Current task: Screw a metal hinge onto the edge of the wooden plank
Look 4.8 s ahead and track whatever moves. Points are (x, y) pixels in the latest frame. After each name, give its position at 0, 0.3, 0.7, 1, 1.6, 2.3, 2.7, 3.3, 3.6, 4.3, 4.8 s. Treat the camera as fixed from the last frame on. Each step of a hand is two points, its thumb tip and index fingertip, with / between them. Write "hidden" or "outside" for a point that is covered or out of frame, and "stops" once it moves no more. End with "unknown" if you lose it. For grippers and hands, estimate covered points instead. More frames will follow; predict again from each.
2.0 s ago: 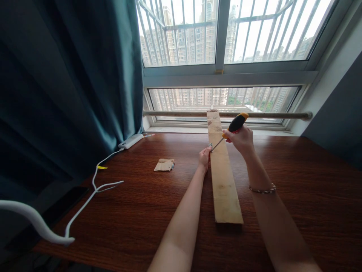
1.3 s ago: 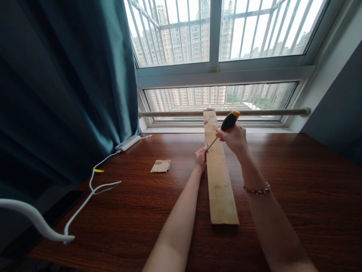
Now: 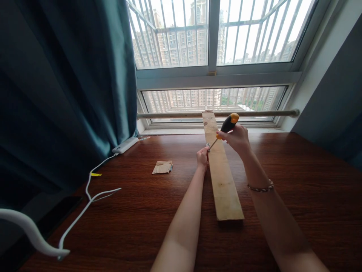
right hand: (218, 131)/(222, 134) (218, 131)/(224, 132) (218, 137)/(222, 135) (218, 132)/(220, 136) (217, 129)/(222, 134) (218, 132)/(224, 134) (217, 132)/(223, 130) (219, 129)/(227, 126) (219, 136)/(223, 129) (224, 127)/(229, 128) unknown

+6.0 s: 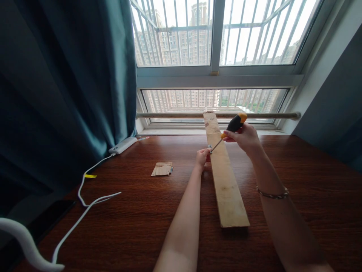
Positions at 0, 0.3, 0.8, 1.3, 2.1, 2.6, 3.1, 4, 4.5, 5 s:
black and yellow screwdriver: (228, 131) (227, 132) (227, 132) (227, 131) (227, 131) (254, 136) (235, 160) stops
right hand: (221, 132)/(229, 130) (221, 135)/(228, 131) (220, 134)/(227, 128) (221, 130)/(232, 128) (221, 130)/(230, 127) (253, 124)/(251, 129) (230, 154)/(235, 153) (231, 142)/(234, 138) unknown

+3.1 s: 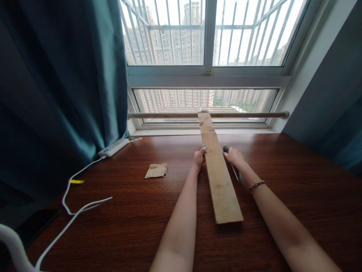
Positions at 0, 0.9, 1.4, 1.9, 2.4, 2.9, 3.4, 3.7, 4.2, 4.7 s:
right hand: (224, 153)/(229, 152) (225, 141)/(228, 137) unknown

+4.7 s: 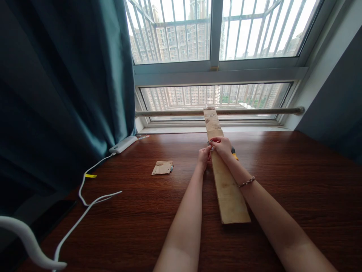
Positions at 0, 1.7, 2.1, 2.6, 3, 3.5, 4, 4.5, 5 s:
small metal hinge: (210, 145) (164, 164) (161, 163) (162, 163) (160, 165) (160, 167) (159, 168) stops
small dark screw: hidden (212, 140) (211, 139) (211, 139) (211, 140) (212, 138) (193, 171) (195, 176) (189, 175)
left hand: (212, 145)/(210, 154) (166, 164)/(162, 164) (161, 162)/(160, 162) (160, 163)/(160, 161) (157, 165)/(158, 167) (157, 166)/(156, 168) (170, 163)/(169, 162) (196, 178)/(195, 176) (188, 172)/(189, 172)
right hand: (210, 142)/(210, 141) (211, 138)/(211, 137) (211, 138)/(211, 137) (211, 138)/(211, 138) (211, 138)/(211, 137) (212, 137)/(211, 137) (190, 172)/(193, 170) (196, 179)/(193, 171) (189, 181)/(189, 170)

